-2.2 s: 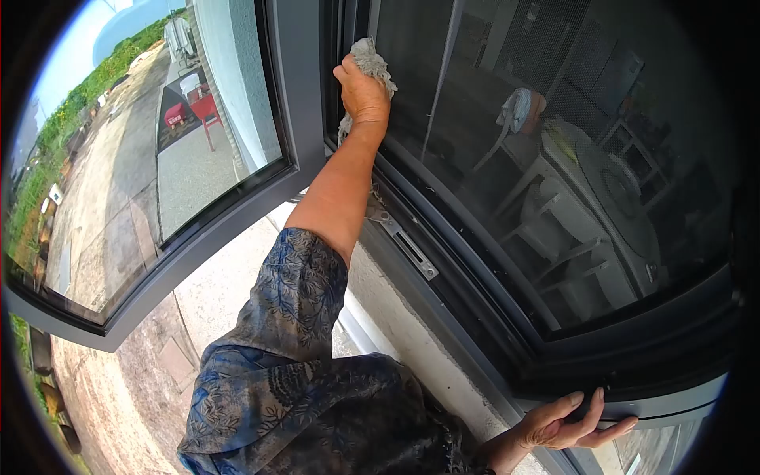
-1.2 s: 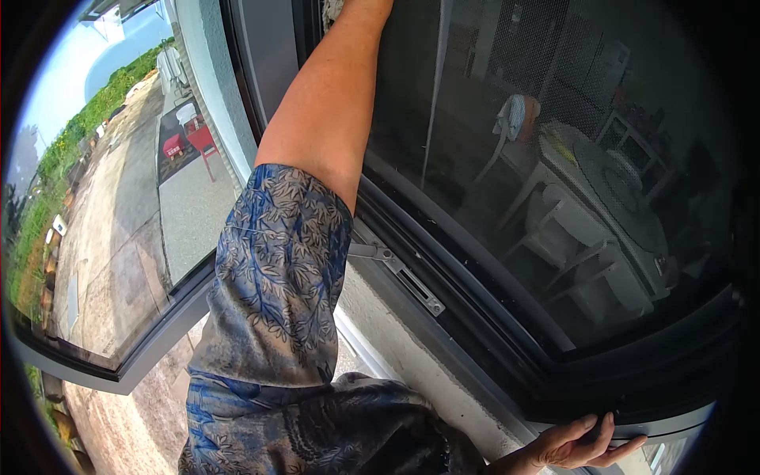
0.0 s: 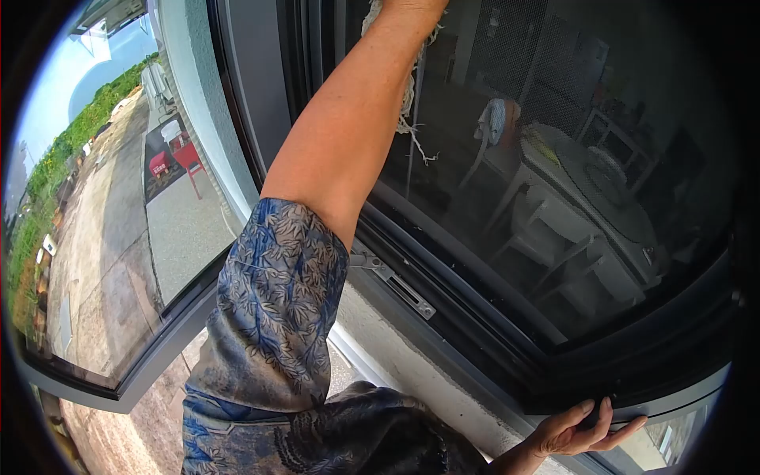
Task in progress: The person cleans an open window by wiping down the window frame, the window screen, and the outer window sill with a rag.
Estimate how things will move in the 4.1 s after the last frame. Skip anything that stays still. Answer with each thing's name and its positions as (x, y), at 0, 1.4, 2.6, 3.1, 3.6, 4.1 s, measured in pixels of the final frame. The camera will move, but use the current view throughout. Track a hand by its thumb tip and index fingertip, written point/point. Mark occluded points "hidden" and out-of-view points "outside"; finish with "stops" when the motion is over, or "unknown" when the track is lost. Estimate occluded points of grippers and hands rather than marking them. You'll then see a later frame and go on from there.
frayed grey cleaning rag: (410, 83) (399, 82) hidden (497, 205) (440, 46) (544, 280)

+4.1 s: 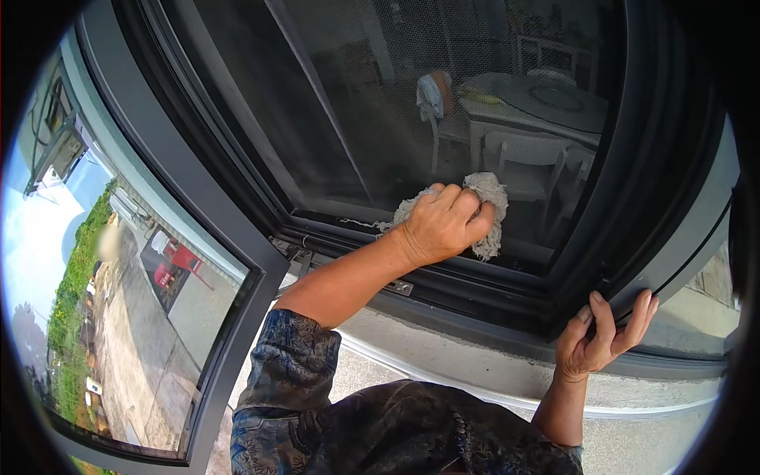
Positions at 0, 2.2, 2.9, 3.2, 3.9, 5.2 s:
frayed grey cleaning rag: (477, 209) (486, 111) (449, 104) (443, 124) (434, 158) (402, 109)
left hand: (470, 209)/(482, 199) (485, 104)/(494, 84) outside unknown
right hand: (600, 309)/(599, 292) (589, 314)/(582, 298) (584, 317)/(574, 302) unknown

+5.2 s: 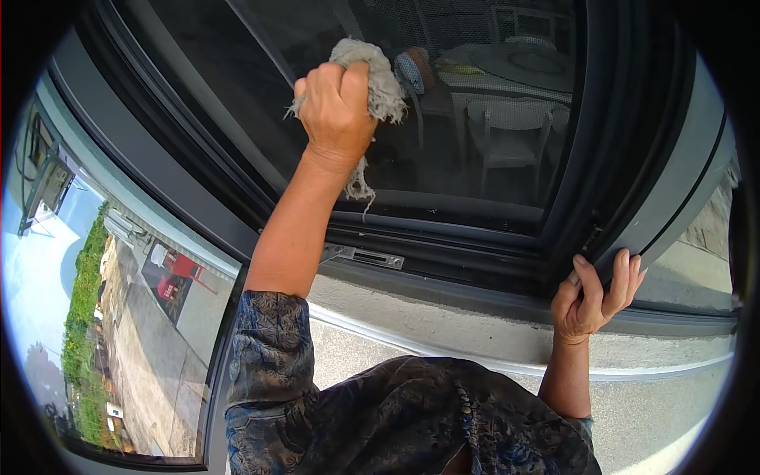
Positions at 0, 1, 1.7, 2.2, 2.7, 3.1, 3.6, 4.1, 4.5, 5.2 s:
frayed grey cleaning rag: (366, 81) (409, 210) (276, 187) (320, 200) (460, 216) (512, 266) (288, 295) (342, 311) (347, 254) (277, 219)
left hand: (367, 85)/(368, 73) (398, 205)/(394, 187) (273, 187)/(268, 188) (314, 203)/(313, 201) (464, 226)/(460, 221) (515, 251)/(528, 238) (274, 280)/(271, 258) (327, 312)/(340, 282) (326, 322)/(327, 308) (359, 302)/(356, 285)
right hand: (582, 272)/(573, 256) (580, 285)/(568, 273) (576, 301)/(556, 292) (572, 304)/(551, 299) (567, 310)/(548, 308) (563, 330)/(553, 328) (569, 337)/(562, 331) (381, 350)/(386, 282) (344, 238)/(319, 215) (293, 233)/(292, 225)

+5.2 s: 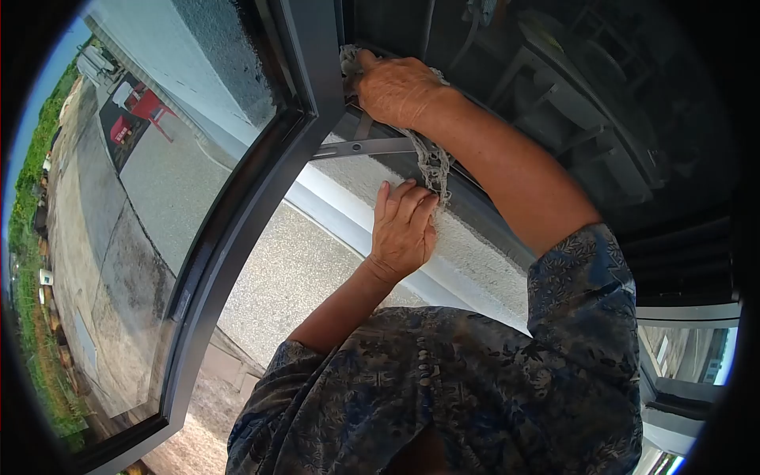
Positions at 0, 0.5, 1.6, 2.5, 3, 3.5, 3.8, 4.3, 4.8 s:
frayed grey cleaning rag: (354, 69) (476, 151) (599, 308) (627, 334) (634, 372) (698, 386) (702, 324) (657, 376) (624, 346)
left hand: (426, 220)/(436, 199) (424, 221)/(430, 196) (428, 219)/(440, 200) (425, 217)/(431, 196) (420, 214)/(429, 195) (421, 214)/(425, 193) (407, 228)/(392, 208) (365, 232)/(345, 215) (469, 250)/(456, 224)
right hand: (372, 97)/(368, 85) (493, 176)/(483, 151) (586, 342)/(598, 319) (612, 356)/(626, 346) (634, 380)/(640, 372) (679, 391)/(693, 392) (689, 330)/(705, 338) (665, 386)/(664, 385) (617, 357)/(628, 352)

